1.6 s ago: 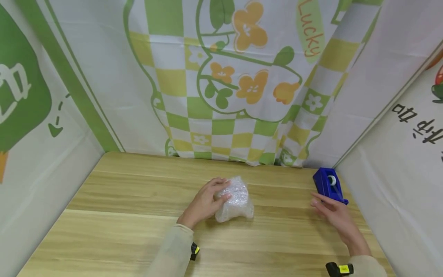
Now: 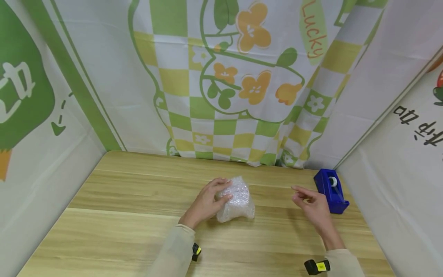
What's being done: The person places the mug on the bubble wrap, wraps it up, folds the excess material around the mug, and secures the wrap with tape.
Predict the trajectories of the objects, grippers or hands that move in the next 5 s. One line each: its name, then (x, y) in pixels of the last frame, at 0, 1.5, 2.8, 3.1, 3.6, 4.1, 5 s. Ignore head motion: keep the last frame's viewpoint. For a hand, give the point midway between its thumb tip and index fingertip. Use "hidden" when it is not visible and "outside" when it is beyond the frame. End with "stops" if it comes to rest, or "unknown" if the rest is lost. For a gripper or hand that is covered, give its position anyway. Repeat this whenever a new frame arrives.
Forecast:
strip of clear tape: (293, 192) (237, 188) hidden hidden hidden hidden hidden
right hand: (284, 190) (233, 186) (231, 186) (231, 184) (228, 184) (230, 182) (233, 181)

